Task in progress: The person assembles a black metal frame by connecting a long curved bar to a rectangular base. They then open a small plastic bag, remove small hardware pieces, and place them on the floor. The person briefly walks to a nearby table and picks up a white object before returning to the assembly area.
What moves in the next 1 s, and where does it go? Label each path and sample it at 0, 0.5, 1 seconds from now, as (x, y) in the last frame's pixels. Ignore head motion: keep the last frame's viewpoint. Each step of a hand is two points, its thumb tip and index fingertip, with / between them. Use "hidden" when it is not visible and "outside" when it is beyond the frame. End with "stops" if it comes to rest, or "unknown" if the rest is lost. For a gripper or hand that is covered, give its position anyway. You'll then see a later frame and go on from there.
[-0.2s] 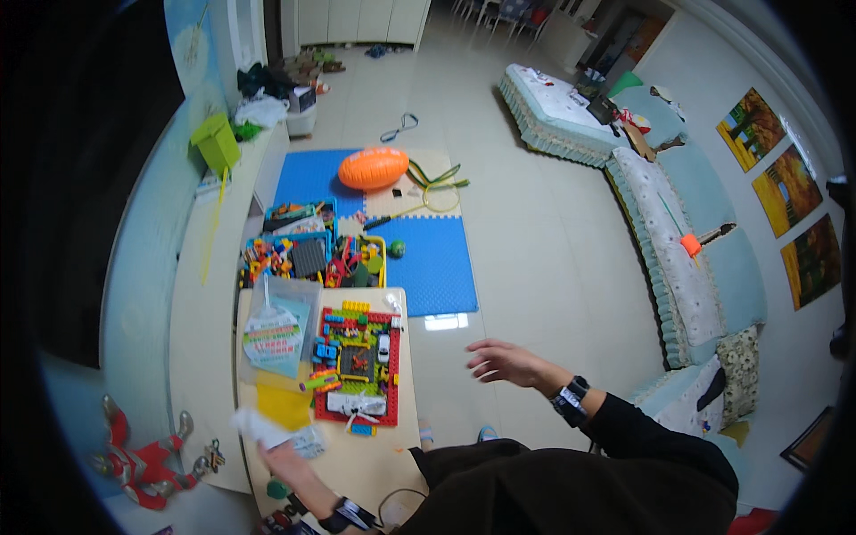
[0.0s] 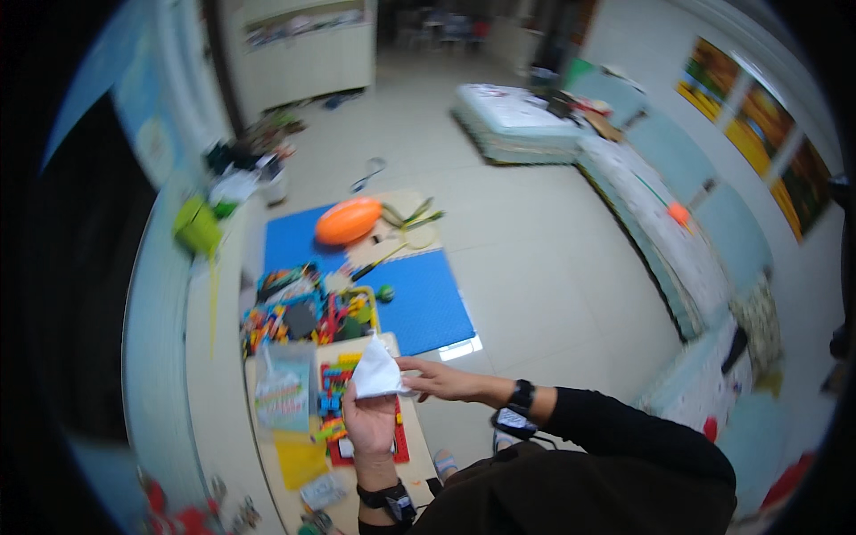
white tissue paper: (377, 370) (600, 317) (621, 467)
left hand: (347, 389)/(359, 366) (601, 303)/(596, 313) (624, 464)/(613, 467)
right hand: (409, 378)/(395, 368) (599, 329)/(604, 327) (618, 462)/(616, 462)

